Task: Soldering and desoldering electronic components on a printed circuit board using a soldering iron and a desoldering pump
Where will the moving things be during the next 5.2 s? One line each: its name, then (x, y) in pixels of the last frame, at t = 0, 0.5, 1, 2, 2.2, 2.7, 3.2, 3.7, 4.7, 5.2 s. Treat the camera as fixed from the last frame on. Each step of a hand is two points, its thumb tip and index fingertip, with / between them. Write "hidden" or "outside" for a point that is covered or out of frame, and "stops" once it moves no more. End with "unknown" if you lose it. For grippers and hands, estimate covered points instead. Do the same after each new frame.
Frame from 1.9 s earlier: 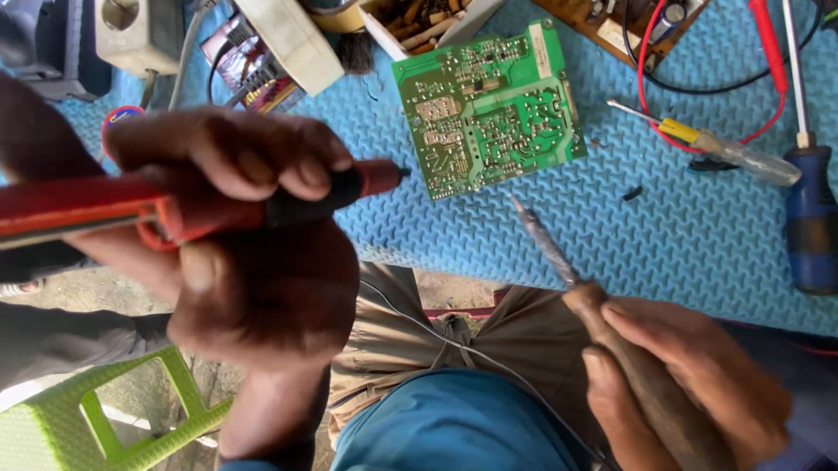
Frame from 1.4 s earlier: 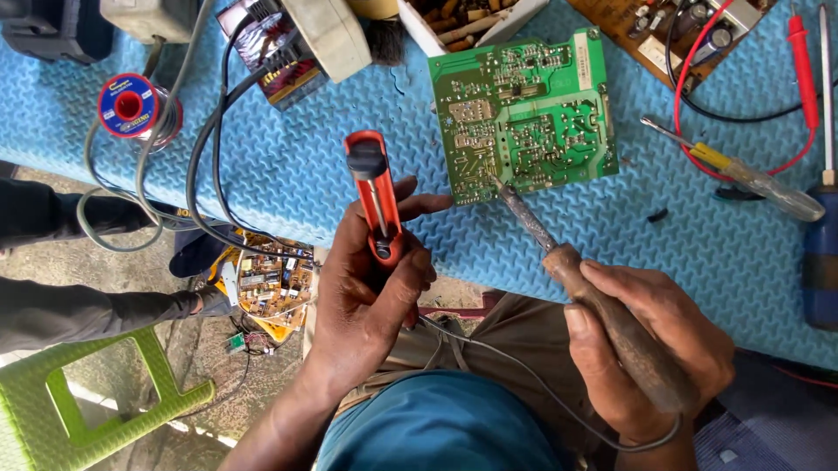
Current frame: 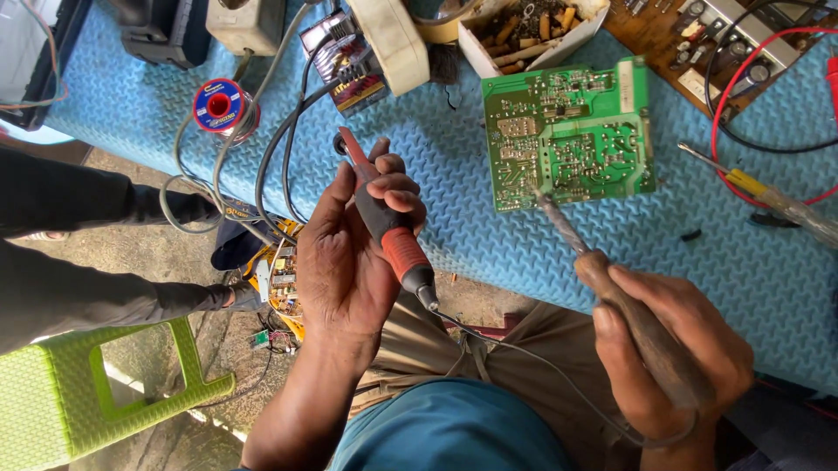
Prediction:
wooden-handled soldering iron: (621, 301) (606, 405) (602, 396) (666, 347) (656, 331) (638, 306) (623, 297) (618, 290) (647, 240) (667, 196)
red and black desoldering pump: (384, 218) (379, 195) (384, 194) (417, 330) (461, 328) (420, 249) (442, 277) stops
left hand: (347, 168)/(380, 147) (338, 152)/(364, 126) (344, 154)/(367, 125) (351, 361)/(454, 361) (459, 339)/(487, 341) (446, 266)/(445, 231) (474, 282)/(471, 242) (474, 280)/(476, 251) (472, 286)/(470, 260) (471, 284)/(469, 263)
right hand: (607, 309)/(618, 277) (607, 432)/(621, 396) (601, 416)/(607, 380) (661, 361)/(669, 324) (646, 344)/(654, 308) (634, 318)/(642, 279) (620, 308)/(629, 273) (614, 293)/(621, 264) (652, 258)/(641, 210) (686, 204)/(651, 172)

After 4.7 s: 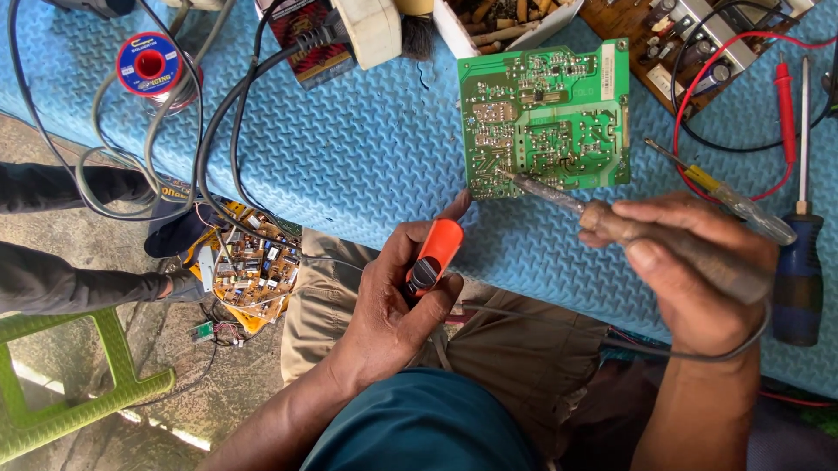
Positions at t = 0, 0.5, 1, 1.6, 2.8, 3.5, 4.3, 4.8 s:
wooden-handled soldering iron: (628, 233) (646, 190) (642, 239) (621, 249) (604, 267) (606, 272) (610, 277) (618, 281)
red and black desoldering pump: (427, 268) (427, 264) (432, 265) (432, 267) (433, 263) (420, 292) (389, 193) (487, 138)
left hand: (455, 280)/(455, 252) (455, 277)/(453, 255) (454, 279)/(456, 255) (456, 276)/(450, 268) (456, 278)/(458, 251) (400, 295)/(437, 330) (444, 240)/(344, 58) (530, 176)/(425, 0)
right hand: (633, 251)/(622, 203) (666, 198)/(632, 165) (650, 252)/(645, 212) (625, 259)/(622, 226) (593, 277)/(597, 246) (597, 290)/(597, 254) (598, 293)/(606, 259) (606, 291)/(611, 262)

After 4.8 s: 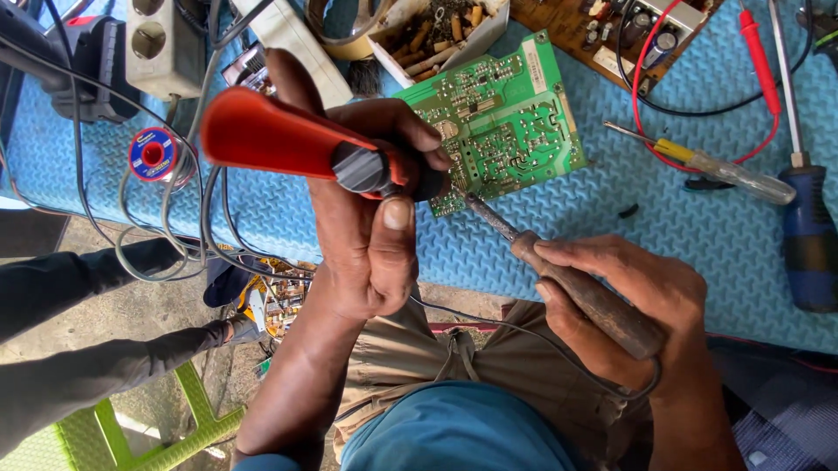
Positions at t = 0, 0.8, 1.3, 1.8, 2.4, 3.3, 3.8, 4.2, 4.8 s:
wooden-handled soldering iron: (557, 270) (555, 268) (656, 341) (570, 284) (555, 273) (575, 233) (580, 237) (573, 246) (575, 243)
red and black desoldering pump: (360, 167) (382, 162) (405, 156) (335, 245) (378, 258) (380, 255) (369, 257) (319, 325) (271, 274)
left hand: (391, 195)/(286, 67) (414, 195)/(331, 54) (431, 198)/(444, 80) (377, 250)/(360, 197) (412, 272)/(409, 231) (407, 276)/(410, 230) (394, 272)/(404, 238) (254, 347)/(371, 356) (260, 316)/(297, 259)
right hand: (547, 282)/(545, 253) (544, 286)/(540, 251) (658, 373)/(669, 328) (561, 300)/(571, 269) (551, 286)/(553, 251) (580, 240)/(565, 211) (577, 244)/(567, 214) (568, 253)/(555, 220) (568, 251)/(555, 221)

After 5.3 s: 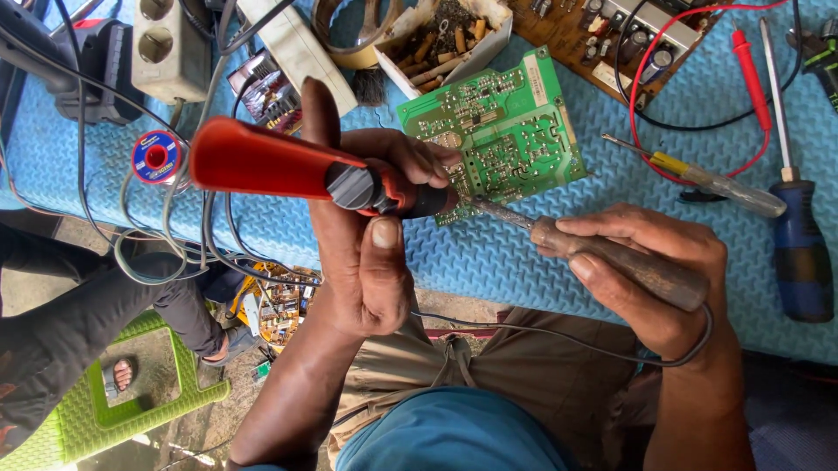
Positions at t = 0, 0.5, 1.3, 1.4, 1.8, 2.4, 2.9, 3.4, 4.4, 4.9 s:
wooden-handled soldering iron: (583, 249) (584, 247) (585, 247) (585, 248) (586, 248) (588, 298) (563, 299) (547, 299) (543, 307) (549, 294)
red and black desoldering pump: (354, 184) (356, 175) (369, 190) (372, 189) (378, 195) (231, 225) (376, 254) (383, 267) outside hidden
left hand: (379, 220)/(312, 88) (381, 219)/(316, 86) (400, 218)/(334, 93) (405, 216)/(337, 90) (407, 219)/(356, 100) (228, 243)/(259, 214) (411, 256)/(407, 221) (416, 271)/(414, 229) (293, 462)/(295, 463) unknown
right hand: (577, 259)/(564, 226) (579, 262)/(565, 229) (578, 259)/(564, 227) (577, 259)/(560, 227) (578, 260)/(562, 231) (585, 315)/(586, 283) (555, 316)/(569, 281) (538, 310)/(549, 282) (533, 315)/(541, 282) (548, 305)/(551, 272)

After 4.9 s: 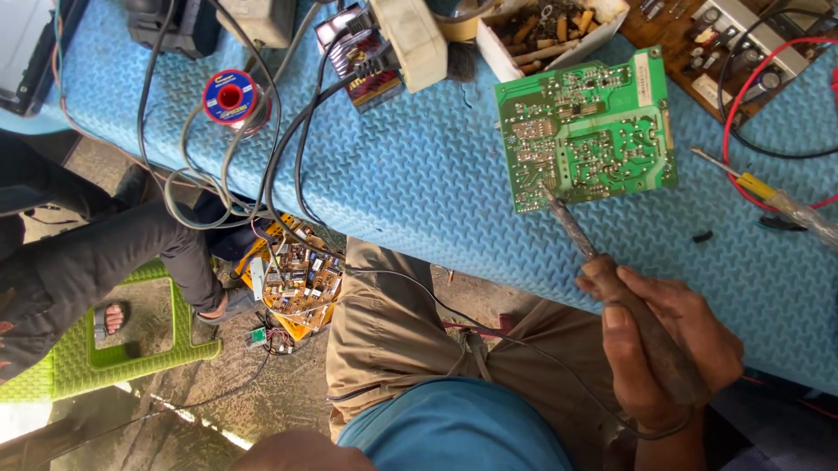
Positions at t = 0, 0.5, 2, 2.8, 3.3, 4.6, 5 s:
wooden-handled soldering iron: (621, 296) (627, 298) (634, 294) (639, 292) (639, 292) (641, 294) (660, 287)
red and black desoldering pump: hidden hidden (163, 89) (143, 188) (322, 207) (384, 257) (449, 226)
red and blue solder wire spool: (234, 101) (234, 101) (206, 79) (252, 165) (382, 160) stops
right hand: (620, 306)/(625, 275) (624, 307)/(630, 273) (636, 310)/(637, 269) (640, 312)/(645, 271) (641, 309)/(647, 269) (645, 312)/(645, 272) (662, 310)/(669, 267)

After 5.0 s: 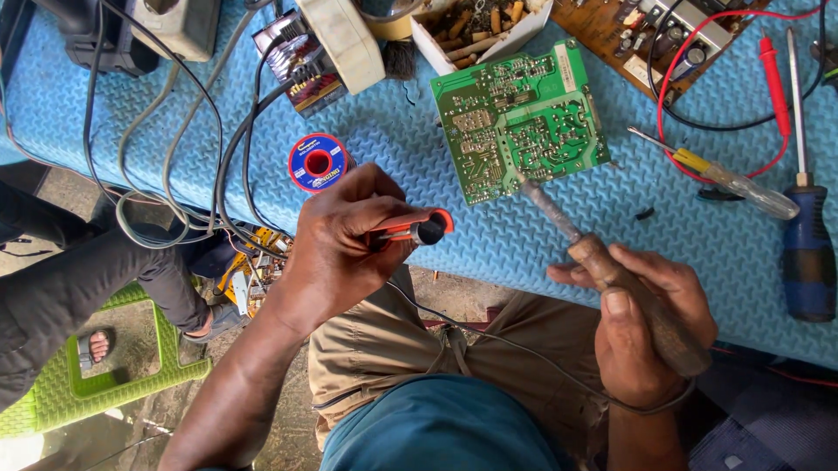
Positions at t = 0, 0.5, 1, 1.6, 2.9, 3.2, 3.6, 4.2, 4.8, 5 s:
wooden-handled soldering iron: (610, 275) (526, 188) (512, 183) (566, 177) (597, 272) (596, 271) (586, 277) (585, 276) (577, 285) (576, 285)
red and black desoldering pump: (399, 232) (414, 216) (422, 219) (431, 195) (451, 178) stops
left hand: (416, 225)/(427, 225) (454, 213)/(428, 224) (447, 219)/(447, 218) (466, 200)/(430, 221) (465, 182)/(439, 200) (465, 185)/(436, 206) (462, 184)/(436, 201) (462, 184)/(429, 205) (455, 189)/(437, 201) (453, 193)/(438, 198)
right hand: (613, 298)/(618, 255) (458, 228)/(510, 190) (477, 216)/(495, 185) (514, 203)/(549, 184) (612, 273)/(600, 248) (610, 269)/(599, 247) (593, 274)/(589, 253) (592, 276)/(588, 251) (577, 288)/(578, 262) (574, 292)/(577, 263)

